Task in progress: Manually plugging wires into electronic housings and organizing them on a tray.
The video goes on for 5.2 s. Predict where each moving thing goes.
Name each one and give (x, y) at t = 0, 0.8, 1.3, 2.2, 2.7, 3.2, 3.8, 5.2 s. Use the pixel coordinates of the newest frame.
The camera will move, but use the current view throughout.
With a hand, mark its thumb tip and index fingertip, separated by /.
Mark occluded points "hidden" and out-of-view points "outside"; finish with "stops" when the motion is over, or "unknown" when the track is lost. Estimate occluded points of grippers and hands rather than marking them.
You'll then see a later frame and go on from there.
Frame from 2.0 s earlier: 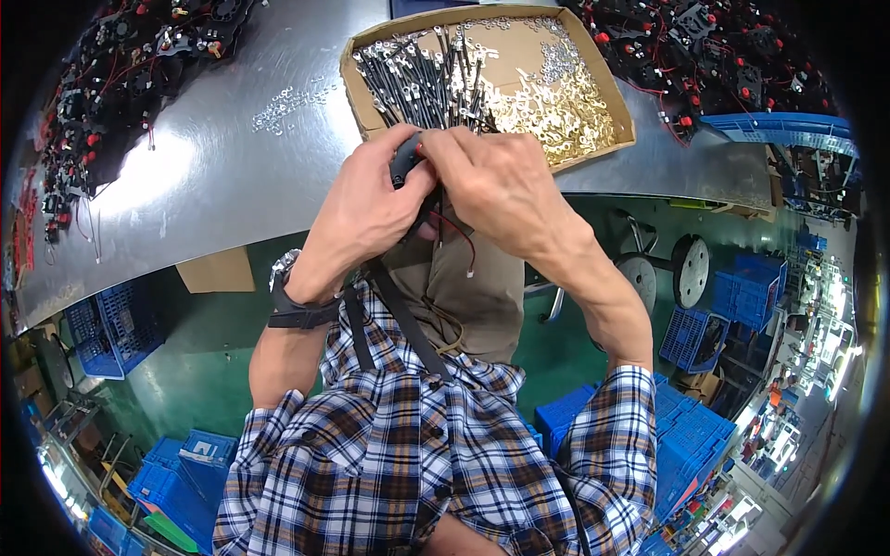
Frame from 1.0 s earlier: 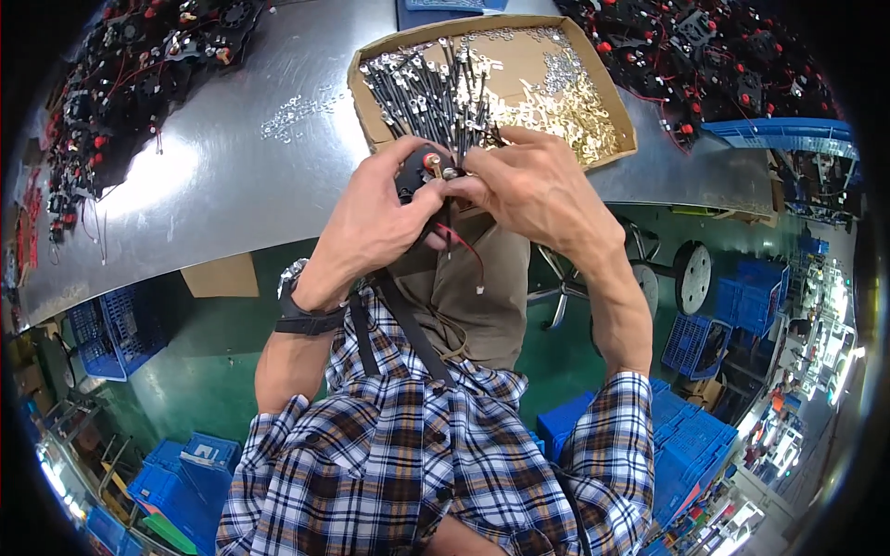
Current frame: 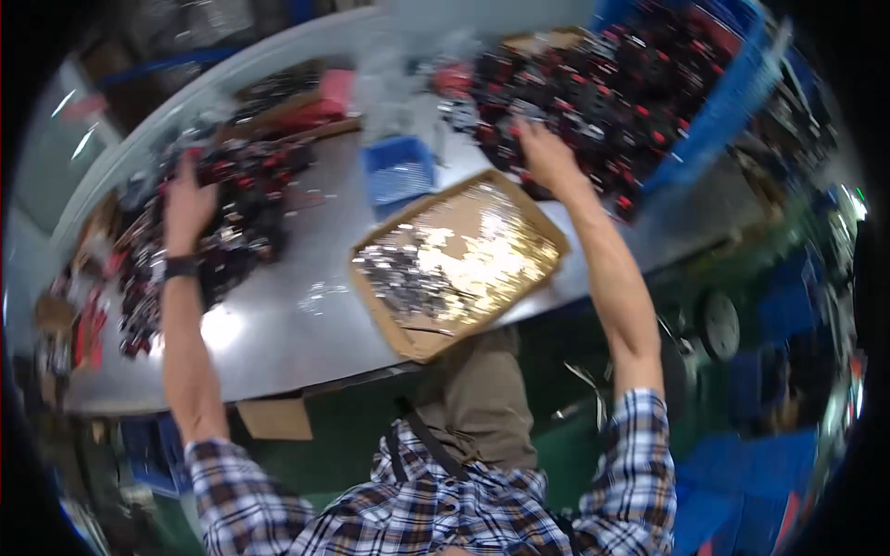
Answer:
black fan housing with red knob and red wire: hidden (564, 140) (546, 198) (276, 395) (276, 392) (286, 375) (399, 385) (386, 369)
left hand: (220, 181)/(203, 150) (265, 199)/(240, 177) (273, 235)/(256, 217) (263, 385)/(277, 367) (257, 382)/(273, 364) (276, 365)/(287, 349) (419, 392)/(417, 361) (401, 367)/(395, 350)
right hand: (541, 154)/(530, 125) (561, 143)/(552, 135) (548, 204)/(534, 183) (326, 346)/(332, 305) (309, 298)/(316, 287) (335, 315)/(326, 304) (423, 240)/(437, 242) (415, 377)/(418, 373)

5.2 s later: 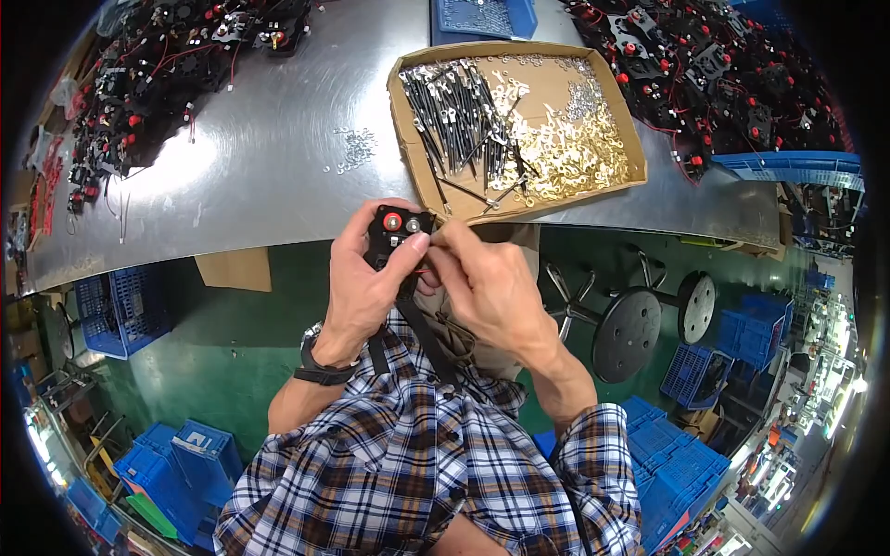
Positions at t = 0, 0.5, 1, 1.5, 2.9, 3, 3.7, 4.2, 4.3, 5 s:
black fan housing with red knob and red wire: (398, 236) (325, 234) (330, 234) (365, 224) (453, 185) (452, 185) (447, 182) (448, 181) (450, 181) (455, 183)
short black wire with ring terminal: (428, 239) (359, 254) (365, 252) (403, 252) (477, 218) (477, 220) (481, 225) stops
left hand: (422, 238)/(414, 212) (344, 231)/(341, 218) (351, 231)/(346, 218) (390, 227)/(386, 211) (477, 191)/(476, 176) (477, 192)/(475, 176) (478, 193)/(478, 179) (481, 192)/(478, 179) (481, 194)/(478, 177) (482, 205)/(478, 179)
right hand: (435, 256)/(439, 251) (344, 178)/(345, 170) (362, 199)/(361, 190) (394, 212)/(400, 208) (513, 78)/(517, 87) (514, 81)/(518, 87) (480, 170)/(485, 176) (476, 180)/(480, 181) (478, 184)/(481, 176) (482, 203)/(505, 194)

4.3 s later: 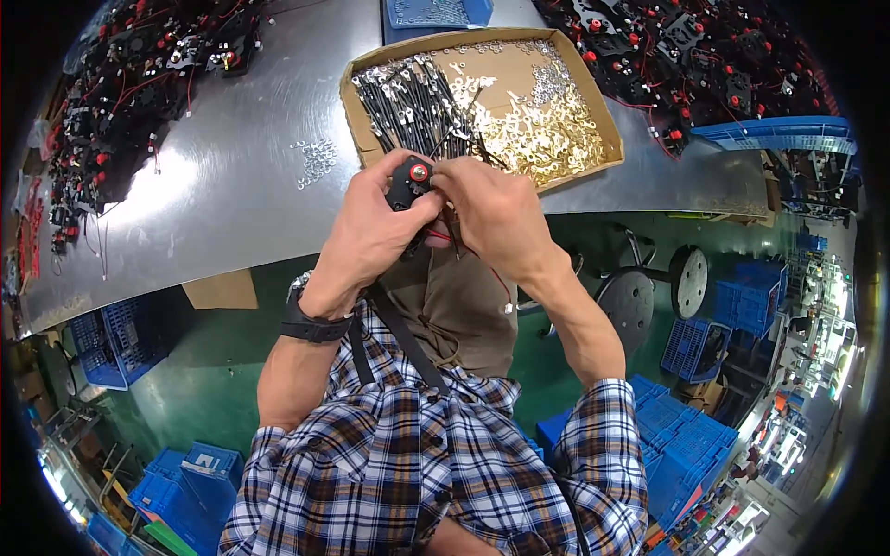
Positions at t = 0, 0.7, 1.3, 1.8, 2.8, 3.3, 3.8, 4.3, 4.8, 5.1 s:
short black wire with ring terminal: (453, 234) (452, 232) (444, 229) (445, 230) (456, 216) (454, 210) (469, 230) hidden hidden hidden
right hand: (441, 184)/(444, 176) (446, 205)/(469, 192) (531, 125)/(534, 119) (499, 141)/(499, 144) (549, 103)/(547, 95) (526, 91)/(530, 88) (438, 181)/(442, 176) (439, 181)/(435, 167) (430, 190)/(446, 182) (429, 202)/(441, 172)

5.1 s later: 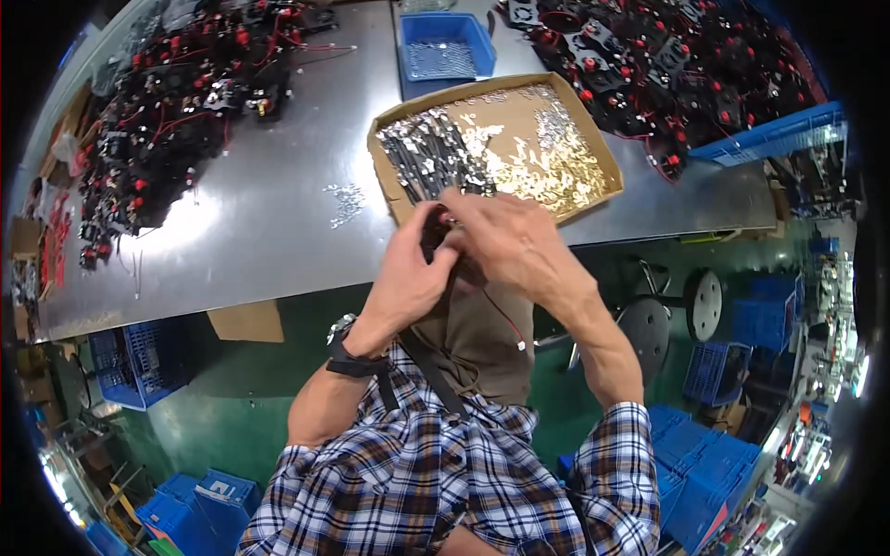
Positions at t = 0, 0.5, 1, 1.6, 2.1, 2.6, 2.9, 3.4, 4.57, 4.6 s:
black fan housing with red knob and red wire: (437, 234) (429, 236) hidden hidden (239, 171) stops
black fan housing with red knob and red wire: (669, 160) (669, 160) (669, 163) (644, 186) (419, 289) (414, 246) (427, 248) (408, 249) (365, 294) (359, 297)
short black wire with ring terminal: hidden hidden hidden hidden (493, 233) (466, 242) (461, 258) (439, 268) (402, 315) (397, 318)
left hand: (453, 237)/(458, 210) (450, 232)/(453, 212) (195, 74)/(187, 35) (294, 146)/(257, 100) (433, 305)/(440, 263) (436, 250)/(427, 216) (447, 254)/(439, 224) (434, 251)/(425, 230) (390, 293)/(385, 272) (383, 295)/(377, 275)
right hand: (451, 241)/(462, 215) (491, 218)/(487, 184) (660, 160)/(682, 161) (650, 216)/(645, 215) (506, 205)/(507, 192) (495, 250)/(497, 244) (476, 268)/(478, 260) (506, 225)/(504, 217) (401, 198)/(389, 190) (392, 207)/(382, 199)

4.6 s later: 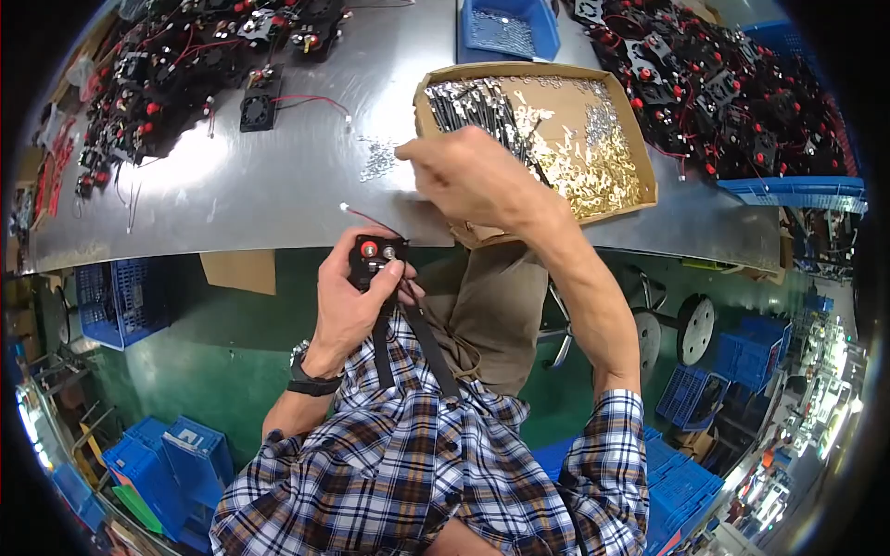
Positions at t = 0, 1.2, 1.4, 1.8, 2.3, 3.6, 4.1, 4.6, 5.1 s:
black fan housing with red knob and red wire: (375, 261) (348, 256) (348, 255) (348, 246) (360, 244) (410, 230) (419, 229) (430, 236) (443, 237)
short black wire with ring terminal: (409, 289) (384, 278) (385, 278) (394, 278) (402, 276) (448, 270) (456, 271) (460, 280) (469, 275)
left hand: (398, 262)/(393, 239) (369, 252)/(364, 234) (368, 252)/(363, 232) (377, 245)/(374, 228) (389, 246)/(388, 224) (439, 236)/(437, 216) (449, 239)/(447, 216) (456, 252)/(453, 222) (465, 252)/(468, 216)
right hand: (423, 169)/(413, 159) (374, 201)/(376, 197) (366, 199)/(370, 191) (389, 242)/(366, 222) (403, 252)/(384, 233) (442, 227)/(440, 218) (464, 239)/(455, 222) (454, 246)/(477, 233) (494, 244)/(494, 226)

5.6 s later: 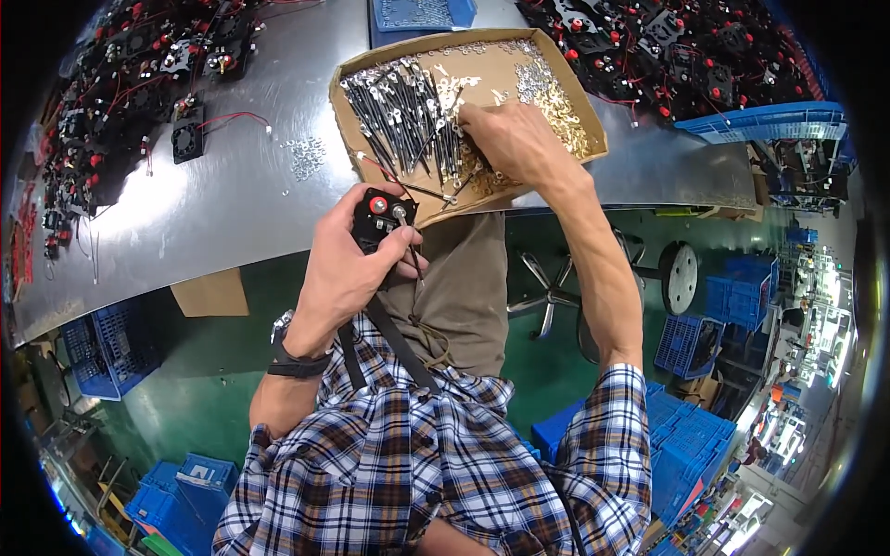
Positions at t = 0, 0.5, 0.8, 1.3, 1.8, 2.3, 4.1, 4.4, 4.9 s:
black fan housing with red knob and red wire: (382, 220) (384, 213) (379, 213) (382, 209) (386, 204) stops
short black wire with ring terminal: (413, 250) (432, 251) (423, 249) (409, 245) (413, 240) (416, 248) (421, 245) stops
left hand: (409, 228)/(404, 198) (413, 216)/(401, 181) (399, 213)/(395, 180) (389, 201)/(401, 176) (395, 200)/(404, 176) (400, 199)/(406, 183) (401, 200)/(400, 172) stops
right hand: (481, 124)/(474, 119) (401, 201)/(399, 205) (408, 197)/(400, 193) (468, 61)/(464, 61) (467, 54)/(469, 53) (405, 178)/(404, 174) (417, 197)/(393, 170) (418, 206)/(405, 182) (429, 207)/(399, 173)

